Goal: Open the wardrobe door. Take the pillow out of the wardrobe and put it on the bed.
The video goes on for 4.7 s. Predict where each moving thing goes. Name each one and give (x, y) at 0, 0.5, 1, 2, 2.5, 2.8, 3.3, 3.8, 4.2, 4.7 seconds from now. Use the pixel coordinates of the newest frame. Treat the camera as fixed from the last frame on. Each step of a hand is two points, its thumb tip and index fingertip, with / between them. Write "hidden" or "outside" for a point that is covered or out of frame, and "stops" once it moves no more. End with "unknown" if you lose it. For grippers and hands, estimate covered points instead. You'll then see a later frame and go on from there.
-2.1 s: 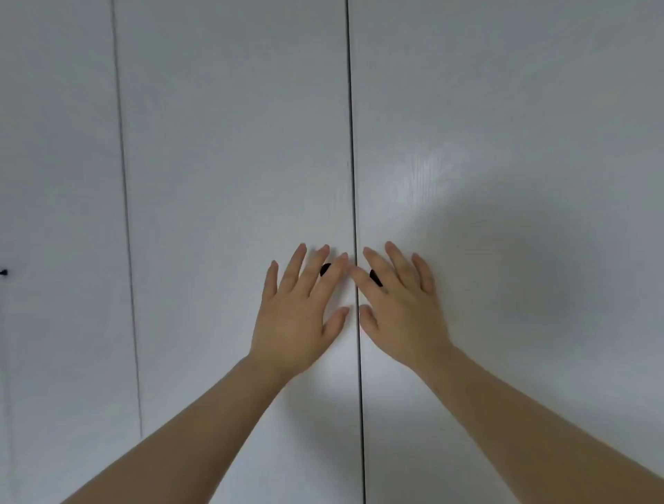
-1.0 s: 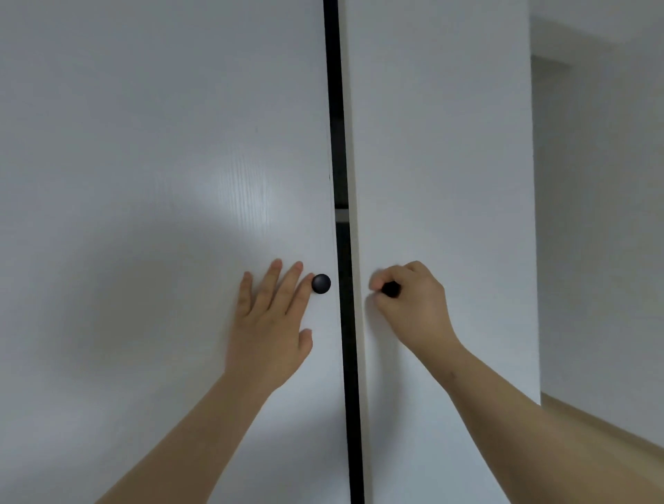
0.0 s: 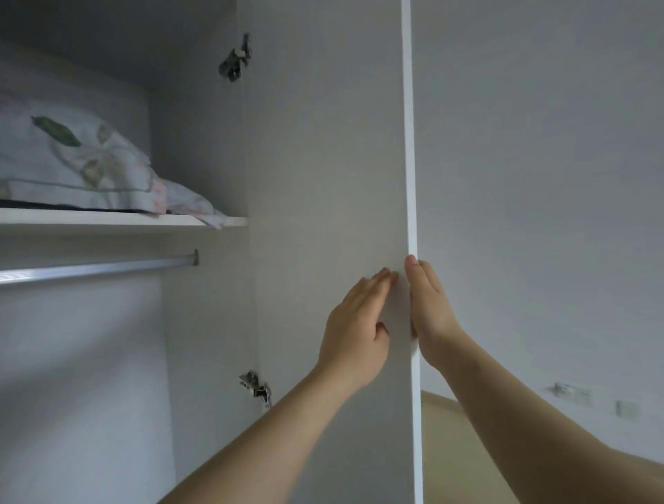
white wardrobe door with black knob: (332, 249) (351, 258) stops
left hand: (374, 316)/(390, 265) (265, 304)/(278, 275) (10, 393)/(18, 386) outside unknown
right hand: (407, 253)/(391, 269) (343, 284)/(339, 259) (188, 341)/(192, 329) (21, 474)/outside unknown

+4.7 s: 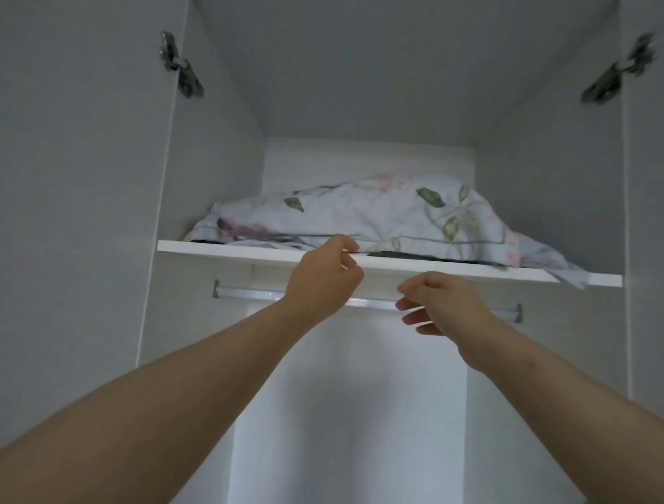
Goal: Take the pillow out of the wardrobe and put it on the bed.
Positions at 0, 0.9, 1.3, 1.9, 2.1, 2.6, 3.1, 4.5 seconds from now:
floral pillow: (373, 216) (369, 216) (376, 212) (367, 213) (362, 214) (346, 212) (351, 208) (365, 177)
left hand: (353, 262)/(357, 245) (368, 221)/(354, 177) (356, 205)/(347, 180) (362, 187)/(357, 182) (376, 211)/(370, 197) (327, 225)/(318, 200) (320, 195)/(317, 185) (307, 227)/(306, 180)
right hand: (402, 287)/(397, 293) (417, 207)/(457, 180) (432, 193)/(442, 188) (445, 201)/(449, 190) (381, 216)/(387, 174) (359, 221)/(377, 203) (384, 206)/(402, 214) (389, 242)/(397, 233)

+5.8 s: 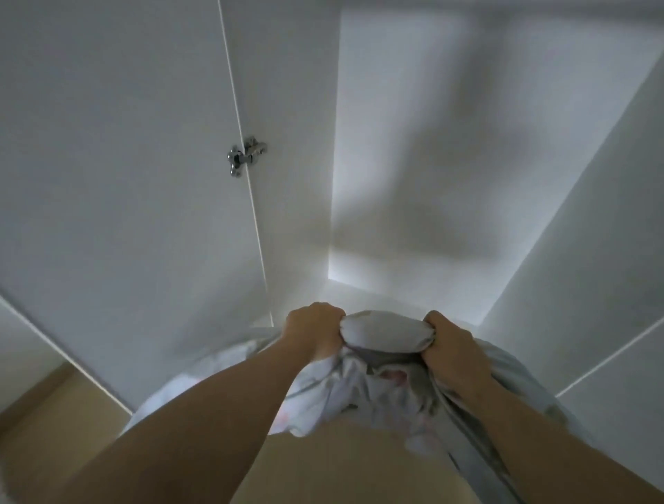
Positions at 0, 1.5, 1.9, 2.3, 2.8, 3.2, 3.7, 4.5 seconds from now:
floral pillow: (373, 374) outside outside outside outside hidden hidden outside
left hand: (337, 326)/(337, 328) outside outside outside unknown
right hand: (428, 334)/(425, 336) outside outside outside outside outside outside outside

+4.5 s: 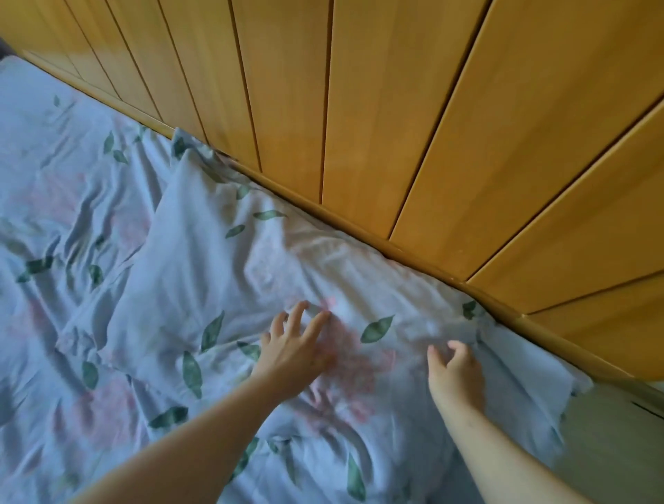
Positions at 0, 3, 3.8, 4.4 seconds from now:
floral pillow: (301, 312) (291, 332) (279, 341) (279, 341)
left hand: (334, 351)/(327, 308) (109, 359)/(115, 361) (290, 395)/(285, 368) outside
right hand: (435, 345)/(448, 343) (447, 376)/(471, 380) (357, 419)/(359, 391) outside

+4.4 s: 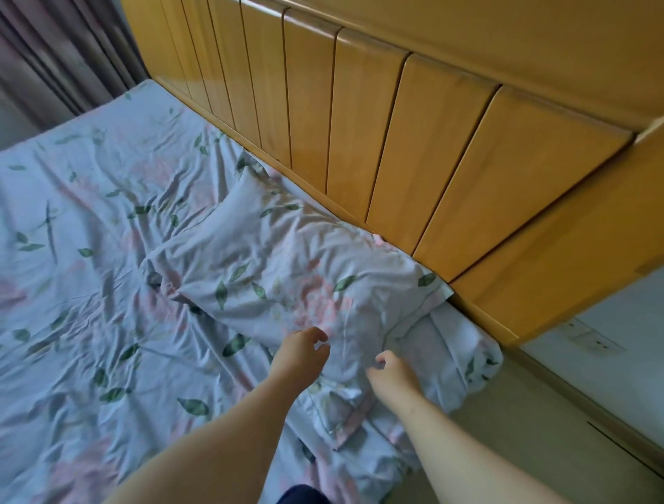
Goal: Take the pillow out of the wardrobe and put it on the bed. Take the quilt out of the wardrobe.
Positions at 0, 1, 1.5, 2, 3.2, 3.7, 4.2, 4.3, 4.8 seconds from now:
left hand: (325, 337)/(325, 332) (393, 441)/(401, 401) unknown
right hand: (368, 367)/(374, 360) (442, 485)/(457, 449) unknown

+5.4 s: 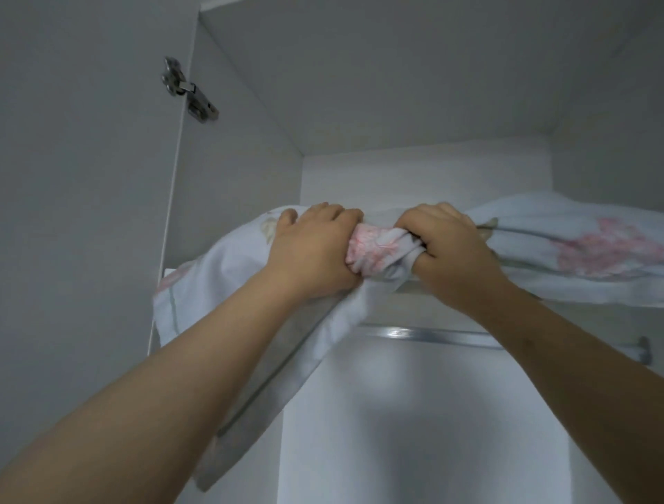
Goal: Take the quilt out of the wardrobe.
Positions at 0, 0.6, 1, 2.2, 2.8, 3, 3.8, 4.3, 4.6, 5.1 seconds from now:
white wardrobe door with black knob: (81, 229) (81, 229) (81, 229) (81, 229) (81, 229) (81, 229) (81, 229) outside outside outside
floral quilt: (394, 255) (360, 268) (372, 284) (377, 414) hidden hidden hidden hidden hidden hidden
left hand: (368, 272)/(363, 211) (358, 232)/(349, 213) (385, 234)/(363, 203) (361, 258)/(364, 265) outside outside unknown
right hand: (407, 250)/(398, 247) (415, 212)/(433, 227) (419, 232)/(445, 256) (420, 310)/(460, 224) outside outside unknown

